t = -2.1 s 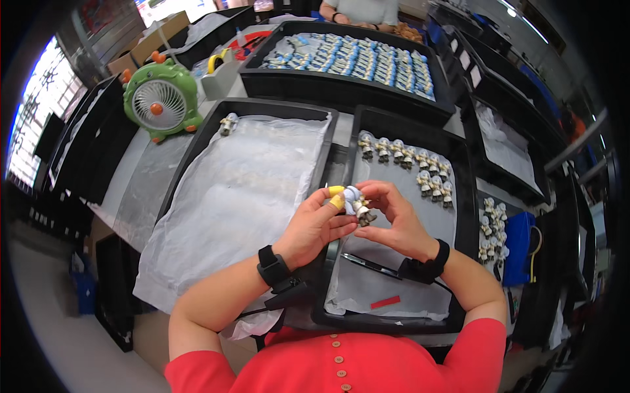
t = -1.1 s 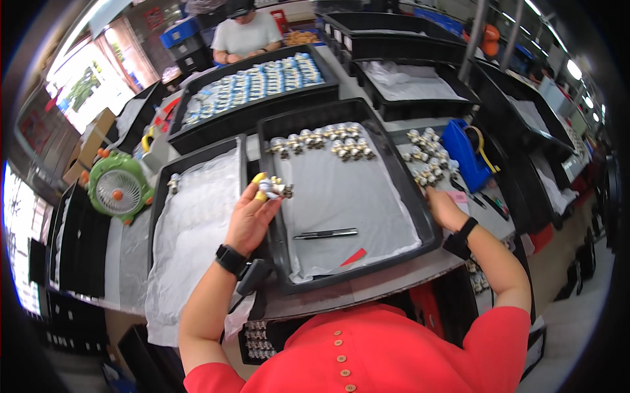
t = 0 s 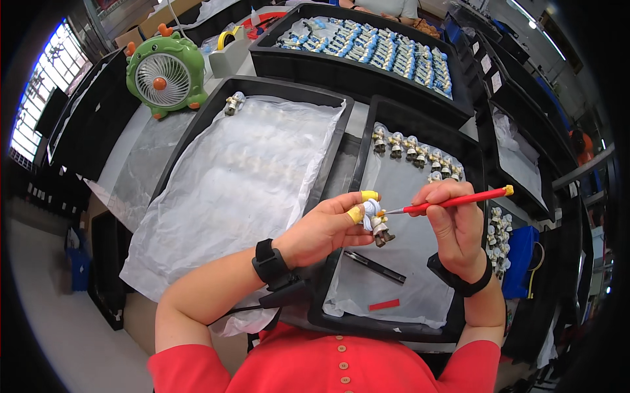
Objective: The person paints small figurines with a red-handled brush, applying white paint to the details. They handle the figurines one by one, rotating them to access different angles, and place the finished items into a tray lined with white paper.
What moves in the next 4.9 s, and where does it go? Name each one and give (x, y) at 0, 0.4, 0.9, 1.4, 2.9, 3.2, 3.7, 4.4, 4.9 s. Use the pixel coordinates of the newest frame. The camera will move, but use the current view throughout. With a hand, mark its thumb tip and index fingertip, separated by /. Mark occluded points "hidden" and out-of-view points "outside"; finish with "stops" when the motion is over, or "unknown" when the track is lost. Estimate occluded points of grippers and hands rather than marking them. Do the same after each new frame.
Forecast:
white-haired figurine: (376, 221) (375, 224) (374, 225) (375, 223) (378, 221) (378, 218) (376, 211) (368, 197) (368, 198)
red-handled brush: (445, 203) (431, 217) (438, 218) (436, 209) (446, 197) (454, 192) (446, 180) (358, 256) (358, 256)
left hand: (364, 206)/(379, 199) (364, 208)/(377, 201) (367, 209)/(380, 203) (368, 209)/(380, 202) (369, 215)/(374, 203) (366, 210)/(373, 198) (362, 203)/(369, 189) (349, 188)/(360, 171) (348, 185)/(355, 174)
right hand: (428, 208)/(430, 198) (405, 226)/(406, 214) (414, 226)/(419, 216) (419, 215)/(422, 207) (427, 199)/(429, 195) (439, 195)/(439, 189) (444, 173)/(436, 174) (392, 212)/(394, 192) (381, 219)/(396, 200)

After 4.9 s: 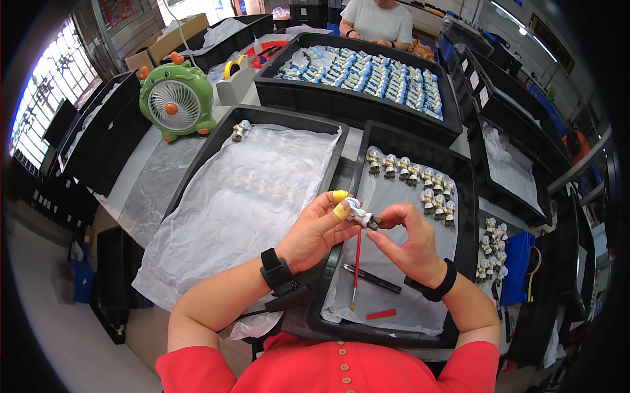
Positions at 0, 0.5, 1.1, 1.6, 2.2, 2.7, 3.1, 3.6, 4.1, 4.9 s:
white-haired figurine: (361, 214) (368, 204) (359, 212) (363, 197) (257, 121) (257, 128) (256, 130) (252, 134) stops
left hand: (343, 203)/(350, 194) (343, 205)/(352, 189) (350, 203)/(352, 189) (363, 182)/(358, 177) (255, 126)/(254, 118) (253, 133)/(250, 127) (254, 136)/(248, 126) (237, 129)/(237, 124) (225, 148)/(227, 138) (264, 115)/(256, 104)
right hand: (374, 233)/(386, 215) (389, 212)/(382, 207) (372, 222)/(370, 218) (371, 229)/(372, 217) (385, 214)/(383, 207) (386, 215)/(385, 210) (385, 215)/(384, 210) (382, 213)/(380, 209) (491, 378)/(519, 380) unknown

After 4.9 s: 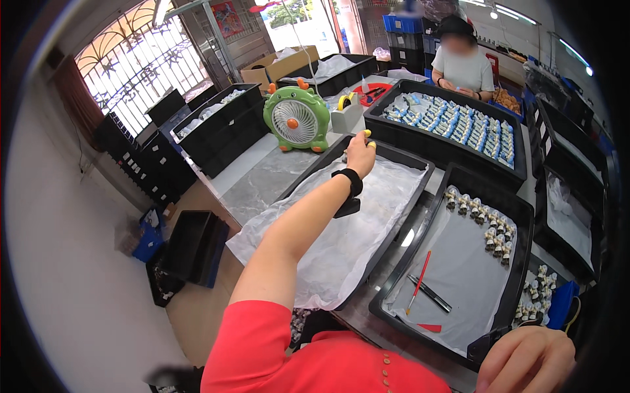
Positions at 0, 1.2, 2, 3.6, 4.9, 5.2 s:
white-haired figurine: (465, 203) (465, 203) (465, 203) (466, 212) (448, 235) (448, 236)
left hand: (372, 144)/(367, 134) (408, 252)/(425, 232) (446, 229)/(456, 231) (452, 246)/(455, 246) (449, 239)/(451, 231) (449, 240)/(452, 231)

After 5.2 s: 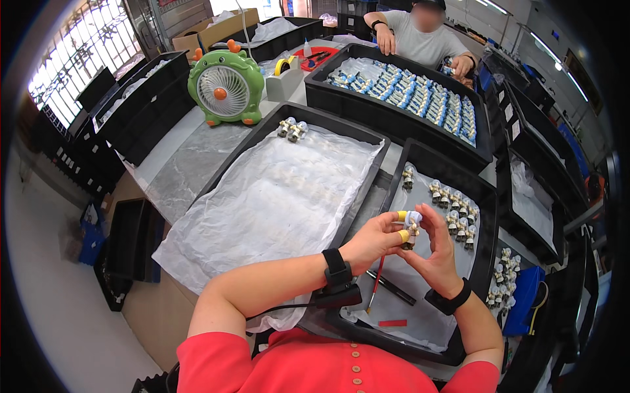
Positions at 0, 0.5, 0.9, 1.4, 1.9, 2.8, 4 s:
white-haired figurine: (411, 229) (416, 226) (417, 223) (422, 228) (425, 229) (423, 227) (420, 226)
left hand: (411, 232)/(411, 218) (408, 235)/(409, 215) (410, 235)/(409, 213) (406, 229)/(415, 213) (404, 225)/(416, 212) stops
right hand: (402, 251)/(423, 206) (401, 251)/(426, 203) (402, 250)/(428, 202) (403, 253)/(428, 204) (402, 255)/(431, 201) (401, 255)/(431, 199) (403, 254)/(431, 195)

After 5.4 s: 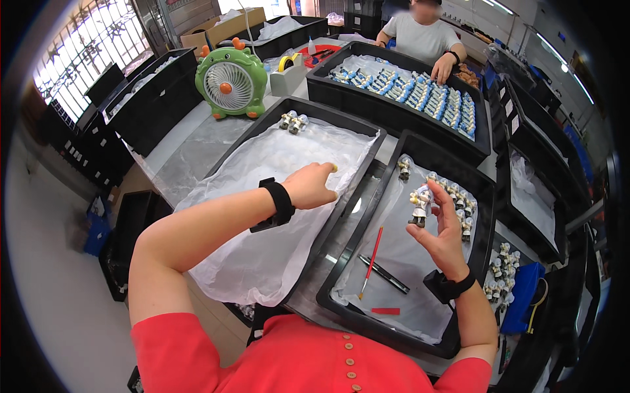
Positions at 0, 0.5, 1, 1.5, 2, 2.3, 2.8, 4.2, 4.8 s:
white-haired figurine: (420, 205) (427, 203) (424, 203) (420, 205) (417, 207) (415, 212) (411, 215) (405, 220) (393, 229)
left hand: (335, 194)/(335, 170) (333, 201)/(335, 190) (317, 162)/(322, 150) (326, 169)/(330, 156) (338, 199)/(335, 184) (358, 213)/(354, 182) (401, 227)/(405, 198) (396, 215)/(403, 206) (391, 227)/(409, 207)
right hand: (412, 229)/(430, 184) (417, 227)/(435, 182) (416, 227)/(433, 183) (411, 228)/(429, 183) (408, 230)/(428, 184) (405, 235)/(430, 184) (402, 240)/(422, 191) (399, 243)/(422, 190) (388, 254)/(412, 199)

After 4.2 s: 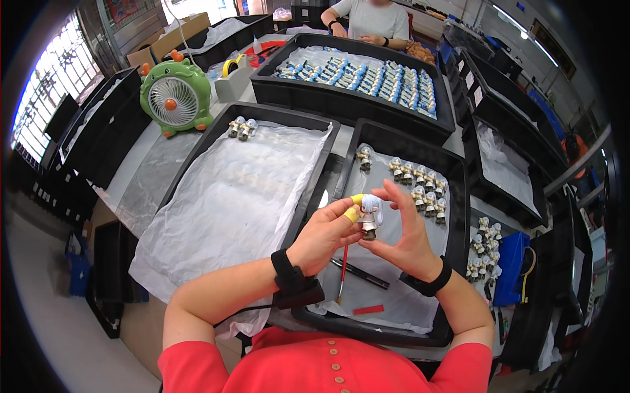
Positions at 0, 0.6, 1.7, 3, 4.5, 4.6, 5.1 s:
white-haired figurine: (370, 217) (358, 229) (360, 225) (375, 215) (264, 118) (256, 122) (263, 130)
left hand: (360, 214)/(366, 201) (355, 228)/(373, 202) (354, 219)/(377, 197) (357, 218)/(366, 195) (267, 124)/(267, 113) (257, 125)/(254, 117) (259, 132)/(255, 122)
right hand: (367, 242)/(384, 183) (358, 255)/(374, 195) (361, 252)/(382, 188) (380, 218)/(379, 192) (386, 209)/(387, 186) (388, 206)/(388, 186) (392, 205)/(391, 189)

